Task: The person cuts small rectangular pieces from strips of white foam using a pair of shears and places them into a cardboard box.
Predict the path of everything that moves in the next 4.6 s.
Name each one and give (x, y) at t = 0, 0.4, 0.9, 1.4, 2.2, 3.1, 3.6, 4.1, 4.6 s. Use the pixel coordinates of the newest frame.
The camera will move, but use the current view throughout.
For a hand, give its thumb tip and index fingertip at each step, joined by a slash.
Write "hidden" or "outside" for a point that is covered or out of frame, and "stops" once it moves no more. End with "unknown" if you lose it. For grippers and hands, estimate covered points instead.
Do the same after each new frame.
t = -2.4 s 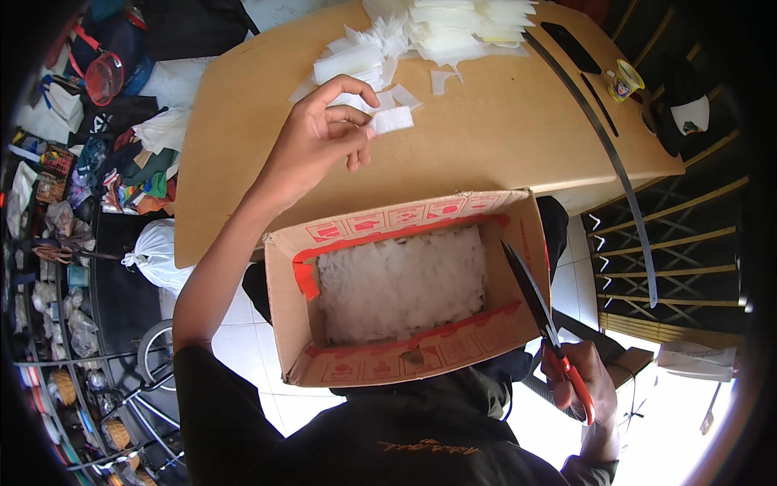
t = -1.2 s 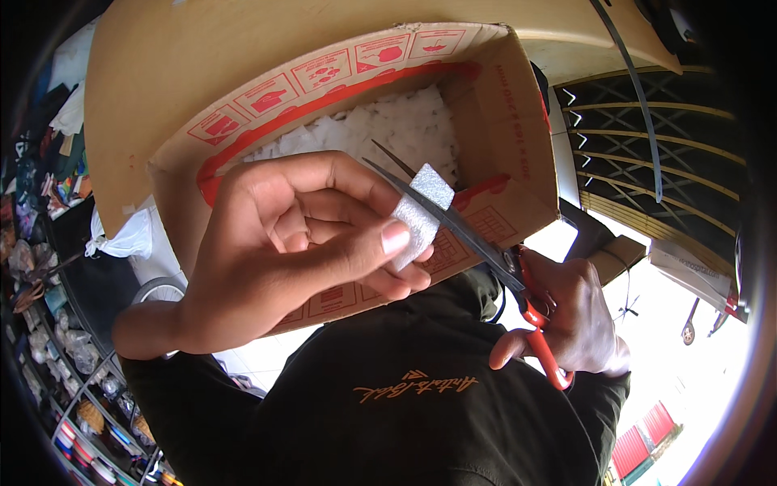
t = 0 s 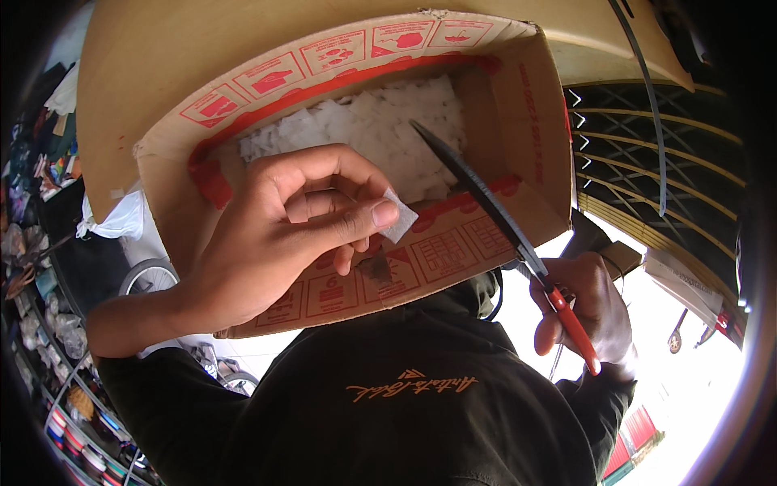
red-handled shears: (529, 259) (544, 244) (553, 234) (546, 239) (514, 281) (497, 276) (527, 280) (493, 274) (502, 271)
small white foam strip: (397, 216) (432, 186) hidden hidden hidden hidden hidden hidden hidden
small white foam strip: hidden hidden outside outside (428, 155) (419, 228) (393, 195) (425, 213) (398, 234)
left hand: (384, 218)/(387, 207) (315, 139)/(327, 113) outside outside (392, 175)/(388, 152) (402, 229)/(400, 230) (376, 199)/(382, 181) (390, 231)/(367, 190) (378, 239)/(361, 199)
right hand: (520, 365)/(543, 297) (543, 332)/(553, 283) (550, 308)/(550, 292) (557, 348)/(551, 301) (502, 413)/(521, 309) (501, 394)/(539, 311) (506, 405)/(543, 287) (500, 407)/(520, 294) (506, 383)/(545, 306)

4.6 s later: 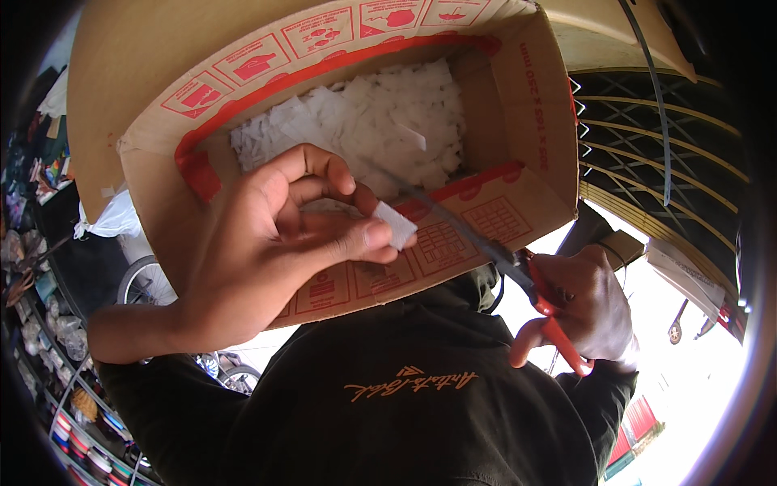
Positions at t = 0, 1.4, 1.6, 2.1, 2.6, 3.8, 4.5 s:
red-handled shears: (503, 261) (548, 220) (522, 261) (497, 290) (492, 280) (504, 260) (536, 271)
white foam piece: hidden outside outside (414, 177) (438, 203) (415, 180) (395, 173)
left hand: (372, 231)/(353, 188) outside outside (381, 181)/(383, 125) (397, 202)/(392, 178) (385, 184)/(377, 184) (365, 162)/(365, 151)
right hand: (508, 378)/(548, 297) (546, 307)/(537, 254) (546, 373)/(508, 292) (476, 414)/(491, 290) (475, 407)/(497, 302) (495, 364)/(550, 299) (521, 399)/(545, 298)

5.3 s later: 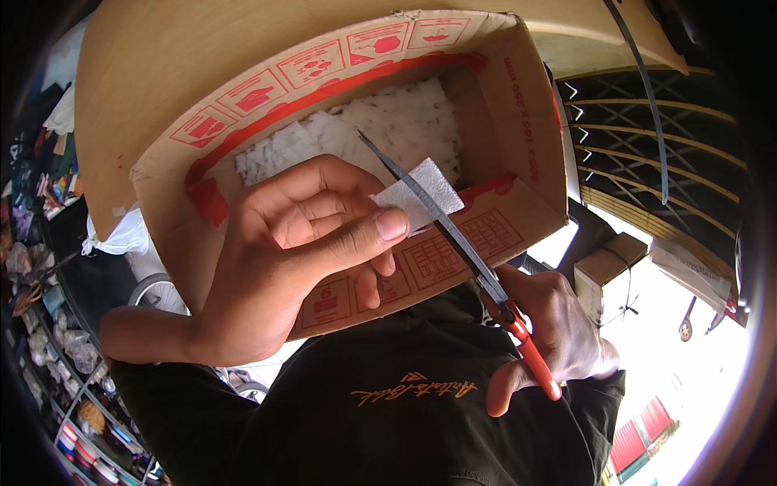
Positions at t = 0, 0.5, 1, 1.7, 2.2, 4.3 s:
red-handled shears: (483, 275) (483, 276) (482, 275) (548, 254) (555, 228) (526, 276)
left hand: (385, 220)/(382, 209) (379, 213)/(380, 207) (388, 223)/(387, 217) (365, 232)/(366, 199) unknown
right hand: (479, 416)/(481, 282) (480, 421)/(489, 294) (476, 403)/(504, 304) (515, 349)/(558, 296) (552, 290)/(546, 278) (511, 416)/(514, 280)

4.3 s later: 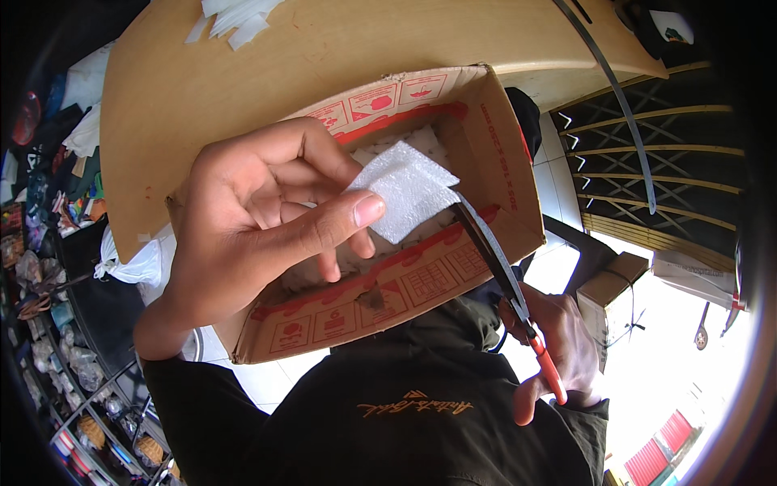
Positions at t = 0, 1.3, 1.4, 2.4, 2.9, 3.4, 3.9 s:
red-handled shears: (515, 298) (512, 298) (518, 298) (494, 288) (511, 303) (476, 304) (469, 294)
white foam piece: (403, 190) (401, 175) (400, 168) (407, 232) (407, 195) (401, 184) (420, 208)
left hand: (365, 199)/(345, 193) (378, 186)/(358, 184) (376, 181)/(356, 180) (385, 231)/(360, 218) (371, 196)/(377, 171) (372, 200)/(367, 172) (399, 240)/(379, 213)
right hand: (508, 428)/(505, 303) (498, 422)/(518, 322) (501, 424)/(521, 323) (495, 406)/(528, 330) (500, 428)/(505, 326) (462, 429)/(465, 317) (451, 417)/(474, 335)

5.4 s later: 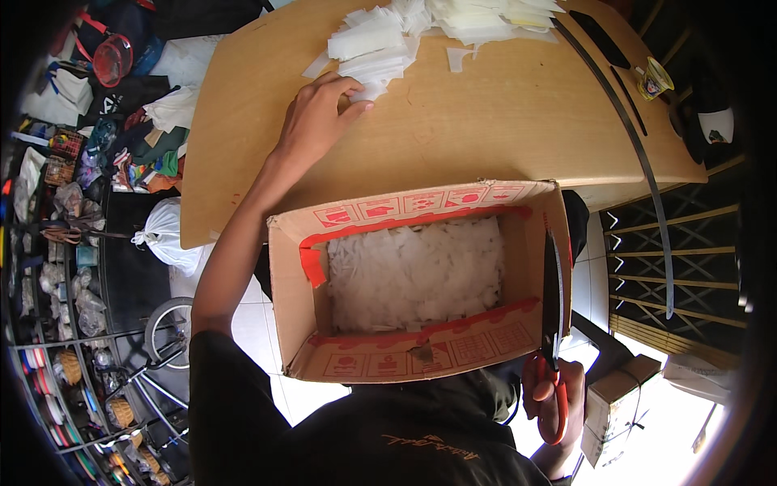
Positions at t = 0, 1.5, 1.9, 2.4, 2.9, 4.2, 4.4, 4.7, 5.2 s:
red-handled shears: (551, 340) (533, 373) (541, 360) (537, 360) (533, 357) (516, 372) (515, 369) (533, 366) (518, 377)
white foam piece: (368, 87) (488, 265) (370, 89) (371, 87) (348, 82) (491, 303) (487, 300) (475, 298) (472, 272)
white foam piece: hidden (489, 267) (372, 91) (373, 90) (362, 92) hidden hidden hidden hidden
left hand: (365, 106)/(357, 94) (460, 269)/(458, 259) (363, 91)/(359, 85) (364, 93)/(358, 81) (356, 81)/(347, 74) (470, 303)/(465, 299) (469, 303)/(465, 298) (464, 296)/(464, 289) (456, 281)/(462, 269)
right hand: (537, 397)/(540, 367) (494, 476)/(529, 392) (514, 448)/(537, 394) (511, 433)/(534, 392) (508, 429)/(531, 389) (481, 450)/(517, 396) (482, 440)/(525, 406) (494, 446)/(539, 410) (483, 474)/(524, 403)

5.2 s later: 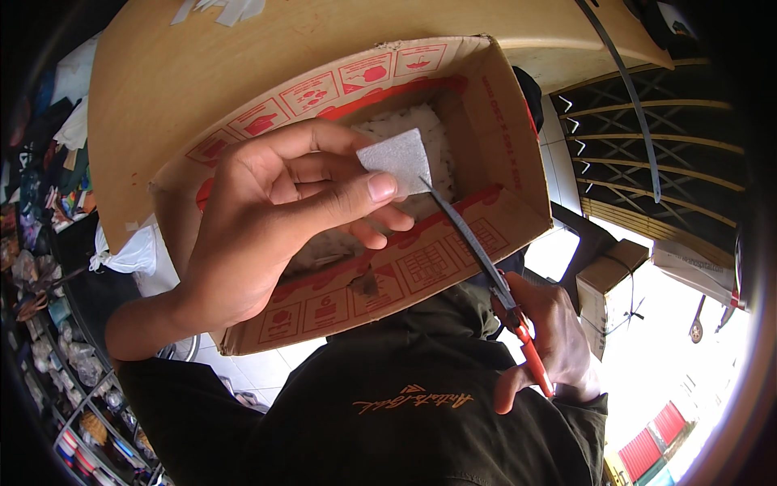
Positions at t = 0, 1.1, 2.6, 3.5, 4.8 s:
red-handled shears: (499, 287) (476, 279) (538, 240) (534, 290) (495, 276)
white foam piece: (396, 164) (415, 194) hidden hidden hidden
white foam piece: hidden hidden (237, 8) (412, 151) (396, 224)
left hand: (374, 182)/(381, 164) (399, 219)/(389, 217) (240, 22)/(229, 14) (353, 154)/(349, 144) (379, 219)/(374, 205)
right hand: (486, 413)/(513, 315) (457, 377)/(489, 312) (512, 282)/(519, 288) (522, 410)/(505, 285) (480, 356)/(536, 312)

